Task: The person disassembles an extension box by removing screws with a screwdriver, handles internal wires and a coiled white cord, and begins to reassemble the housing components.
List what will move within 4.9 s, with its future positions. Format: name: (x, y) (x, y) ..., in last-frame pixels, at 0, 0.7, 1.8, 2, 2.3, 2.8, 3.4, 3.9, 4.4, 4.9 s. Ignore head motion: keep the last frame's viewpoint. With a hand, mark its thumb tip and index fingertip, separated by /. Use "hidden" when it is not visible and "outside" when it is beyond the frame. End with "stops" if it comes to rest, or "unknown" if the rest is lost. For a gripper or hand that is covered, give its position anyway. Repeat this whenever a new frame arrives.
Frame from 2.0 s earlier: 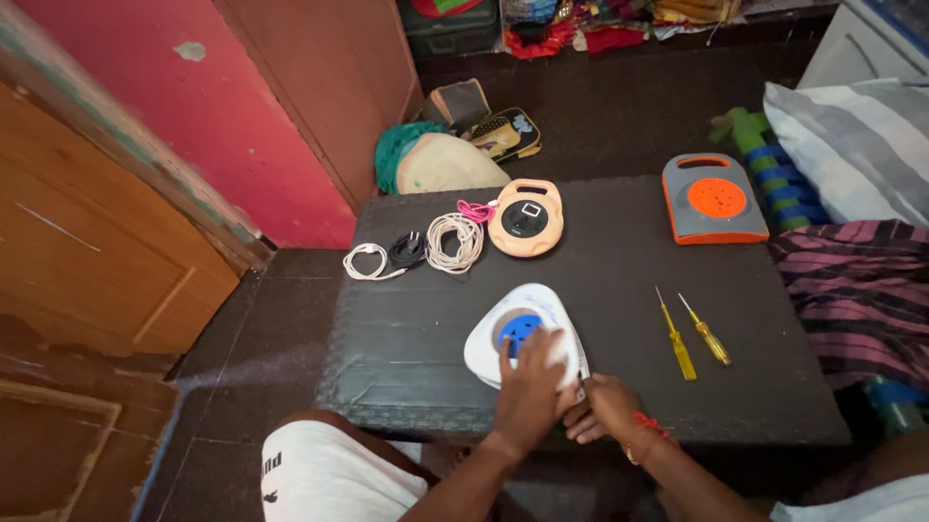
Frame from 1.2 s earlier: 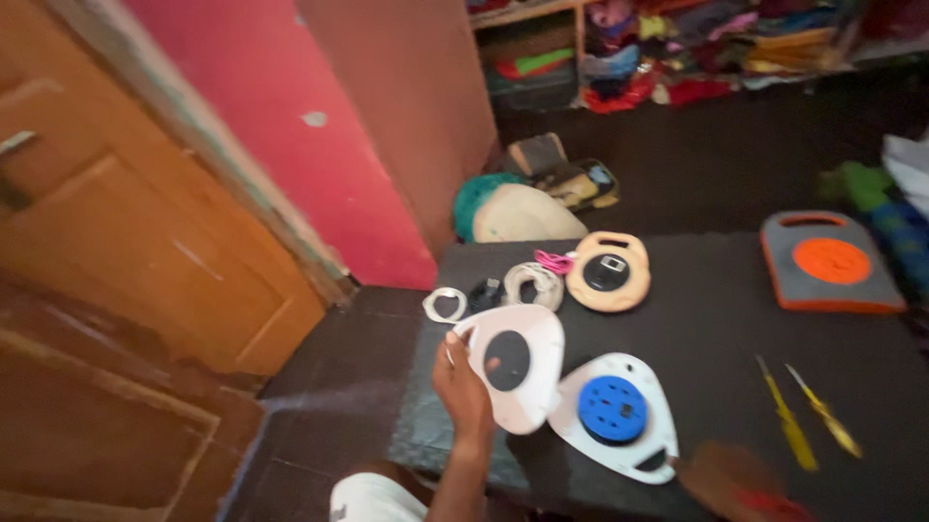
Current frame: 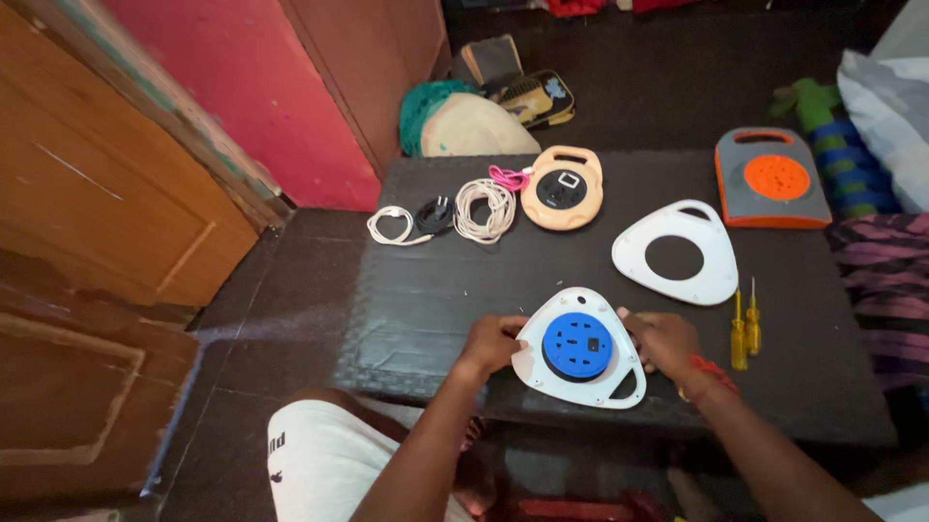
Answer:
white triangular base plate: (581, 352) (593, 342) (667, 340) (658, 349) (624, 372) (619, 363) (603, 373) (624, 387) (646, 387) (646, 387)
round blue and black socket module: (578, 347) (591, 329) (675, 331) (665, 341) (624, 365) (620, 356) (607, 376) (628, 375) (636, 371) (645, 367)
left hand: (526, 345)/(532, 325) (535, 322)/(541, 321) (622, 397)/(610, 333) (596, 362)/(584, 304) (560, 330)/(538, 282) (500, 312)/(483, 282) (547, 332)/(553, 313) (563, 369)/(555, 349) (612, 371)/(587, 331) (606, 354)/(584, 324)
right hand: (621, 314)/(620, 340) (634, 314)/(626, 317) (725, 329)/(718, 324) (713, 337)/(707, 333) (679, 345)/(678, 342) (683, 336)/(683, 332) (599, 388)/(614, 320) (600, 377)/(617, 316) (653, 344)/(616, 346) (644, 343)/(631, 344)

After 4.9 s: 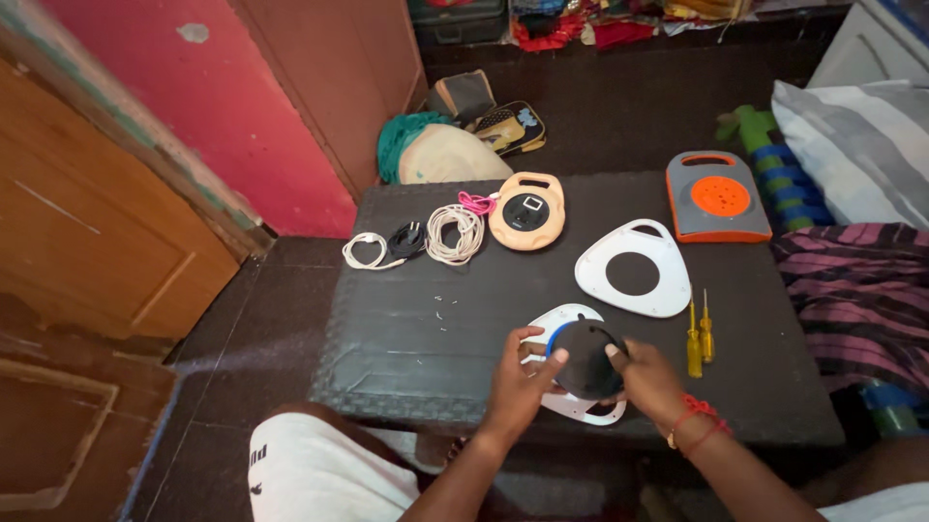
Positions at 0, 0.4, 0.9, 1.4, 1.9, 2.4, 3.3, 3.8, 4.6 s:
white triangular base plate: (573, 364) (573, 364) (573, 364) (552, 363) (608, 367) (807, 369) (723, 352) stops
round blue and black socket module: (586, 358) (565, 375) (526, 366) (534, 360) (546, 361) (561, 375) (567, 366) (582, 363) (556, 361)
larger yellow screwdriver: (692, 339) (692, 339) (692, 339) (692, 339) (692, 339) (692, 339) (622, 329) (620, 321) (617, 333)
yellow tester screwdriver: (705, 329) (705, 329) (705, 329) (705, 329) (705, 329) (705, 329) (644, 319) (636, 306) (636, 323)
left hand: (565, 356)/(546, 329) (557, 368)/(554, 360) (518, 372)/(510, 354) (517, 373)/(517, 339) (524, 379)/(532, 337) (543, 385)/(536, 350) (544, 378)/(546, 337) (558, 379)/(564, 321) (537, 370)/(534, 331)
right hand: (603, 346)/(593, 348) (656, 342)/(660, 333) (681, 356)/(693, 346) (596, 383)/(605, 377) (658, 361)/(652, 357) (907, 373)/(906, 371) (641, 348)/(638, 338) (603, 362)/(599, 345) (623, 348)/(613, 333)

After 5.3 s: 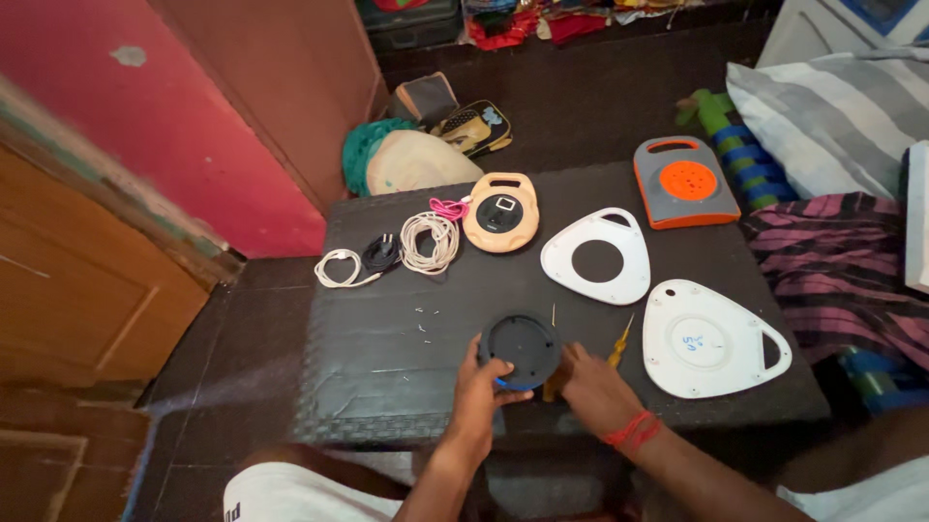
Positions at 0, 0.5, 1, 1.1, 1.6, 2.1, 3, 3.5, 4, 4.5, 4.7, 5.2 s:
white triangular cover with round hole: (597, 260) (597, 260) (597, 260) (597, 260) (597, 260) (579, 249) (576, 231) stops
white triangular base plate: (707, 341) (707, 341) (713, 292) (718, 281) (704, 276) stops
round blue and black socket module: (520, 352) (495, 336) (532, 364) (533, 374) (535, 365) (543, 374) (537, 368) (549, 375) (560, 385) (564, 378) (559, 378) (548, 387)
larger yellow screwdriver: (552, 370) (630, 285) (684, 316) (686, 307) (611, 320) (596, 286) (626, 349) (620, 328) (599, 327) (558, 333) (564, 330) (563, 342)
left hand: (503, 365)/(491, 333) (471, 339)/(481, 332) (506, 354)/(496, 352) (513, 361)/(498, 358) (516, 354)/(505, 347) (523, 353)/(515, 344) (508, 355)/(505, 353) (510, 361)/(537, 358) (521, 365)/(546, 367) (522, 363)/(549, 363) (517, 364)/(542, 364) (525, 371)/(530, 366)
right hand: (569, 390)/(553, 381) (621, 301)/(621, 297) (677, 346)/(684, 303) (680, 333)/(690, 291) (615, 329)/(604, 294) (603, 296)/(605, 277) (639, 354)/(644, 330) (626, 333)/(630, 325) (632, 336)/(640, 297) (617, 344)/(630, 301) (620, 337)/(634, 297) (591, 360)/(603, 320)

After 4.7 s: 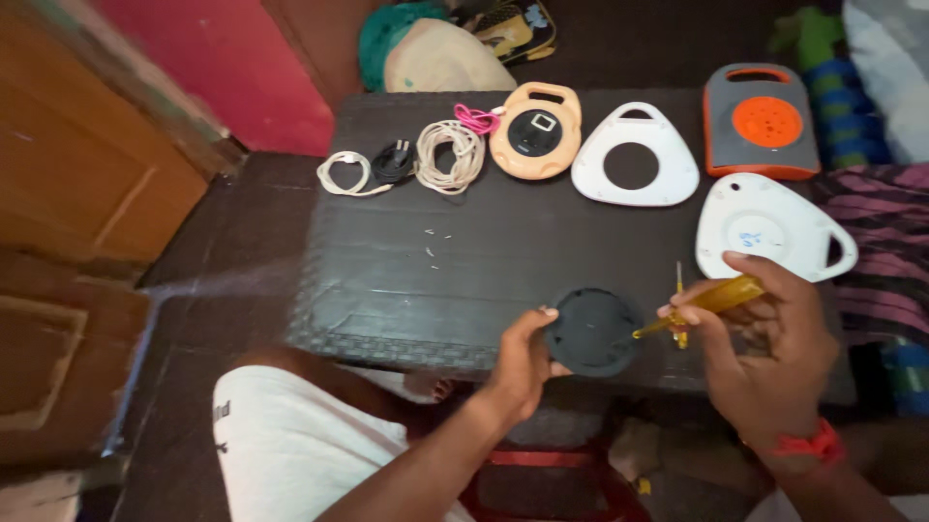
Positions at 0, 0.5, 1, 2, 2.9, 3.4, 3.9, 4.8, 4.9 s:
round blue and black socket module: (594, 332) (573, 336) (573, 331) (574, 331) (582, 333) stops
larger yellow screwdriver: (694, 309) (659, 316) (640, 312) (605, 338) (603, 350) (600, 349) (603, 342) (614, 353) (612, 349)
left hand: (549, 311)/(575, 314) (551, 316)/(555, 311) (591, 372)/(555, 279) (588, 374)/(563, 282) (593, 373)/(576, 288) (595, 375)/(578, 289) (597, 379)/(580, 290) (598, 374)/(571, 285) (599, 373)/(570, 286)
right hand: (695, 302)/(728, 256) (645, 322)/(672, 277) (628, 317)/(647, 274) (581, 355)/(605, 332) (623, 357)/(606, 332) (608, 357)/(591, 330) (629, 352)/(596, 326) (613, 353)/(640, 345) (609, 360)/(634, 352)

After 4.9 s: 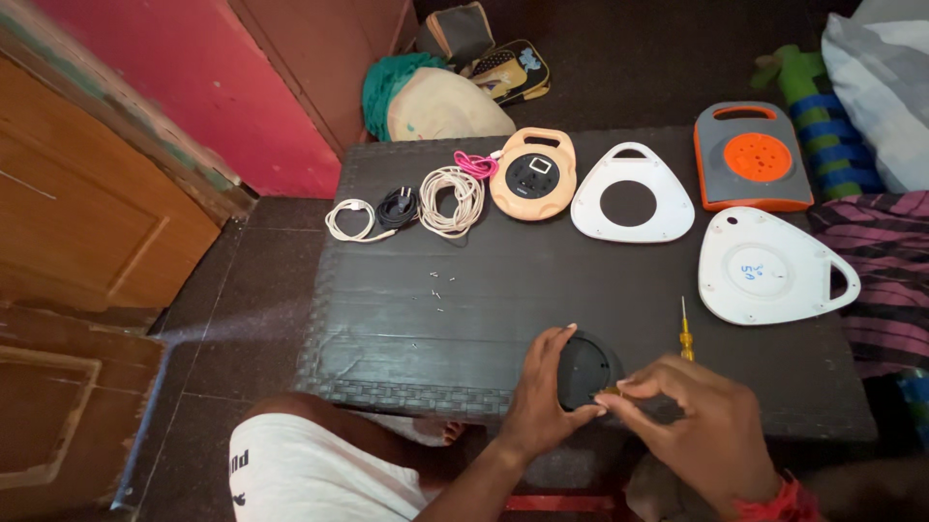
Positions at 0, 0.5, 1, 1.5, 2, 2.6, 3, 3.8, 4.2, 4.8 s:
larger yellow screwdriver: (611, 391) (619, 395) (617, 386) (610, 393) (605, 390) (611, 388) (611, 393) (609, 390) (611, 387) (645, 363)
left hand: (603, 413)/(570, 325) (608, 414)/(567, 323) (601, 414)/(570, 325) (606, 422)/(554, 317) (606, 424)/(548, 311) (590, 408)/(553, 312) (591, 402)/(559, 313) (595, 407)/(567, 329) stops
right hand: (608, 403)/(633, 394) (613, 406)/(619, 372) (626, 395)/(621, 364) (616, 398)/(596, 366) (609, 401)/(592, 372) (618, 393)/(598, 364) (628, 396)/(592, 373) (621, 394)/(604, 355) (615, 400)/(599, 368) (659, 355)/(653, 329)

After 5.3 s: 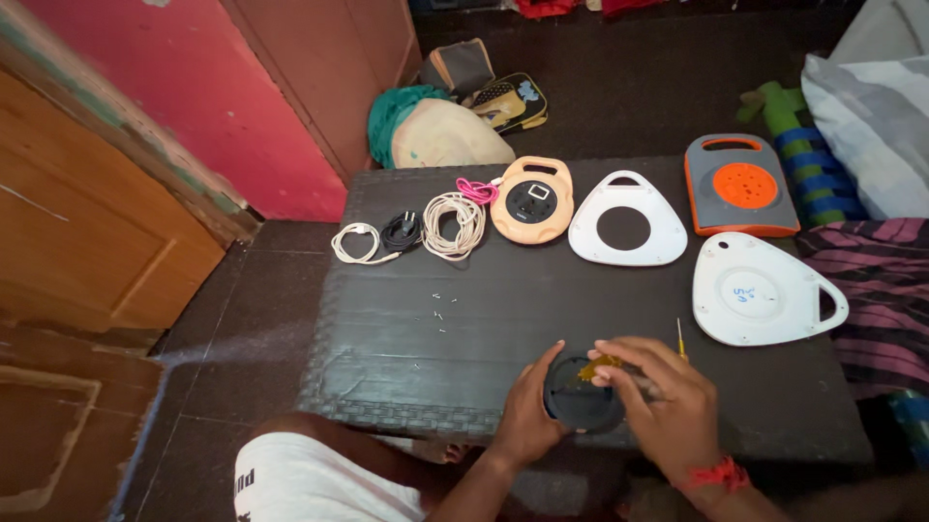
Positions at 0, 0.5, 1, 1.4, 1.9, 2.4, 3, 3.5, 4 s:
larger yellow screwdriver: (597, 368) (606, 356) (595, 373) (594, 375) (623, 365) (650, 355) (625, 353) (611, 356) (610, 349)
right hand: (605, 368)/(603, 341) (620, 352)/(618, 329) (600, 372)/(606, 352) (595, 375)/(606, 360) (626, 353)/(641, 337) (645, 344)/(664, 331) (626, 355)/(642, 337) (608, 363)/(626, 345) (587, 355)/(607, 338)

